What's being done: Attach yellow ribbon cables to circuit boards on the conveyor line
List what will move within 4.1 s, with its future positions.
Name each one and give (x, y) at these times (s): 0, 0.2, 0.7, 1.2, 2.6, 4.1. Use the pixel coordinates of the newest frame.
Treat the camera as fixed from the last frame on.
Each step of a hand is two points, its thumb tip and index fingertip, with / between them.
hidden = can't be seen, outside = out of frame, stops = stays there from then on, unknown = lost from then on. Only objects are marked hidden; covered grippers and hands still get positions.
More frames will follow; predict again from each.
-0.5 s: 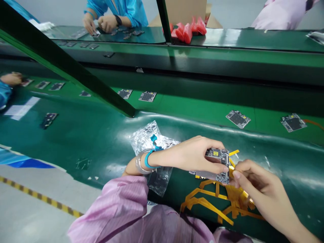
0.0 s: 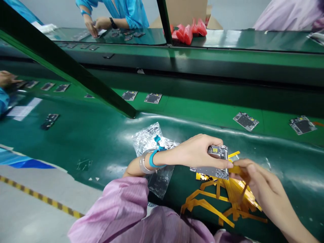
dark circuit board: (213, 163) (211, 155) (205, 106) stops
yellow ribbon cable: (243, 175) (232, 159) (227, 114) stops
dark circuit board: (130, 96) (130, 96) (130, 96) (148, 97) (223, 152) (216, 166)
yellow ribbon cable: hidden hidden hidden hidden (259, 158) (249, 177)
left hand: (235, 167)/(210, 156) (229, 146)/(214, 146) (151, 92)/(152, 89) (156, 100)/(152, 96) (230, 150)/(213, 145) (233, 170)/(223, 164)
right hand: (241, 165)/(231, 172) (218, 158)/(217, 158) (224, 105)/(225, 104) (210, 155)/(211, 155) (235, 152)/(236, 150) (237, 166)/(238, 168)

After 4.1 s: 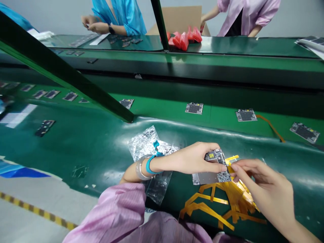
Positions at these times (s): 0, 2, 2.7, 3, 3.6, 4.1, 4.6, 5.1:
dark circuit board: (213, 168) (197, 109) stops
yellow ribbon cable: (242, 177) (213, 119) stops
dark circuit board: (127, 104) hidden (177, 108) (211, 150) (217, 156) (209, 162) (204, 168) (203, 166)
yellow ribbon cable: hidden hidden (227, 153) (243, 160) (246, 161) (247, 163) (234, 178) (233, 177)
right hand: (233, 167)/(234, 169) (215, 160)/(215, 161) (215, 150)/(220, 147) (225, 152)/(225, 152) (231, 155)/(231, 155) (242, 163)/(237, 153) (227, 174)/(239, 184) (226, 173)/(236, 183)

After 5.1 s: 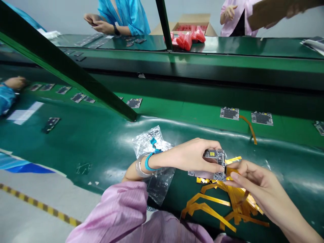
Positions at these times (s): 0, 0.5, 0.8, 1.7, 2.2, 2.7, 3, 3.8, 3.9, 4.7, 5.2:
dark circuit board: (210, 166) (213, 164) (213, 163) (205, 105) (225, 113) stops
yellow ribbon cable: (239, 178) (241, 176) (239, 174) (223, 122) (242, 130) stops
dark circuit board: hidden (125, 101) (125, 101) (125, 101) (125, 101) (144, 101) (146, 101) (162, 108) (169, 114) (213, 162) (222, 168)
yellow ribbon cable: hidden hidden hidden hidden hidden hidden hidden hidden hidden (243, 173) (252, 179)
left hand: (225, 172)/(218, 163) (225, 172)/(221, 164) (231, 169)/(210, 155) (168, 97)/(170, 94) (154, 103)/(149, 100) (154, 106)/(149, 102) (150, 107)/(150, 98) (178, 95)/(170, 91) (185, 100)/(178, 96) (229, 165)/(220, 155) (233, 179)/(223, 171)
right hand: (229, 174)/(240, 185) (228, 174)/(238, 183) (226, 173)/(231, 180) (219, 104)/(221, 105) (228, 135)/(226, 132) (213, 163)/(213, 166) (213, 163)/(212, 165) (201, 193)/(200, 202) (201, 192)/(200, 200) (231, 176)/(236, 170) (235, 173)/(236, 173)

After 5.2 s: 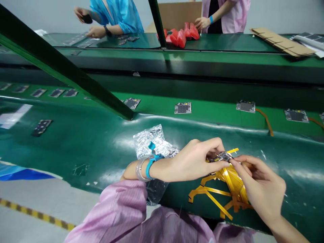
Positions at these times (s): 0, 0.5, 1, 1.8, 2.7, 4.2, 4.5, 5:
dark circuit board: (220, 158) (213, 159) (215, 161) (211, 159) (209, 104) stops
yellow ribbon cable: (248, 165) (249, 163) (238, 166) (234, 164) hidden (227, 116) stops
dark circuit board: hidden (130, 102) (130, 102) (130, 102) (143, 105) (223, 158) (222, 157) (213, 157)
yellow ribbon cable: hidden hidden hidden hidden hidden (254, 160) (252, 160) (239, 168)
left hand: (230, 166)/(221, 160) (236, 167)/(223, 153) (228, 170)/(225, 160) (226, 166)/(218, 160) (149, 106)/(145, 92) (224, 164)/(215, 158) (223, 163)/(217, 161) (233, 166)/(215, 158)
right hand: (232, 161)/(234, 161) (249, 167)/(244, 172) (236, 173)/(236, 181) (237, 166)/(230, 177) unknown

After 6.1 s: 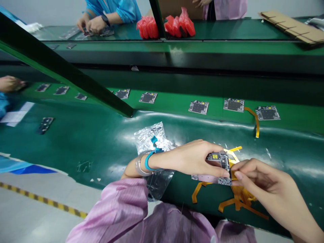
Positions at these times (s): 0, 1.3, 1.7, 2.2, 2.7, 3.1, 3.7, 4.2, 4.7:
dark circuit board: (215, 169) (220, 165) (223, 160) (232, 159) (233, 163) (233, 169) (230, 170) (228, 169) (226, 166)
yellow ribbon cable: (240, 175) (245, 171) (256, 164) (254, 152) (256, 153) (254, 169) (250, 174) (248, 175) (249, 163)
left hand: (232, 179)/(216, 169) (233, 172)/(223, 169) (234, 159)/(228, 160) (235, 162)/(231, 162) (236, 163)/(230, 162) (240, 178)/(231, 170) (239, 183)/(233, 177) (237, 182)/(234, 175) (230, 164)/(226, 165)
right hand: (234, 175)/(238, 183) (233, 172)/(230, 174) (239, 167)/(239, 161) (240, 161)/(240, 161) (244, 166)/(247, 158) (236, 171)/(235, 176) (234, 178)/(236, 187) (233, 179)/(234, 186) (242, 162)/(229, 165)

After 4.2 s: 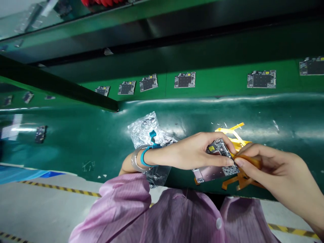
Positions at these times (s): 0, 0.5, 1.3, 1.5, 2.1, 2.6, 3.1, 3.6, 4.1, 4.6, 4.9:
dark circuit board: (217, 163) (211, 161) (247, 23) hidden hidden hidden hidden hidden hidden hidden hidden
yellow ribbon cable: (251, 161) (246, 150) (286, 38) hidden hidden hidden hidden hidden hidden hidden hidden
dark circuit board: (149, 83) (149, 83) (149, 83) (157, 69) hidden (220, 137) (223, 158) (216, 156) (215, 153) (213, 153) (212, 149)
yellow ribbon cable: hidden hidden hidden hidden hidden (264, 132) (253, 133) (256, 147) (249, 151) (247, 153) (245, 151)
left hand: (237, 166)/(234, 158) (228, 146)/(225, 147) (169, 80)/(166, 70) (169, 85)/(166, 68) (182, 76)/(176, 75) (228, 129)/(214, 129) (229, 144)/(218, 143) (240, 144)/(220, 138) (234, 153)/(218, 148) (232, 155)/(219, 150) (226, 152)/(211, 147)
right hand: (233, 162)/(235, 168) (244, 141)/(229, 146) (262, 53)/(266, 56) (258, 81)/(255, 82) (216, 135)/(217, 140) (251, 126)/(247, 124) (241, 134)/(236, 132) (246, 142)/(245, 153) (238, 151)/(240, 159) (232, 151)/(235, 160) (228, 151)/(231, 158)

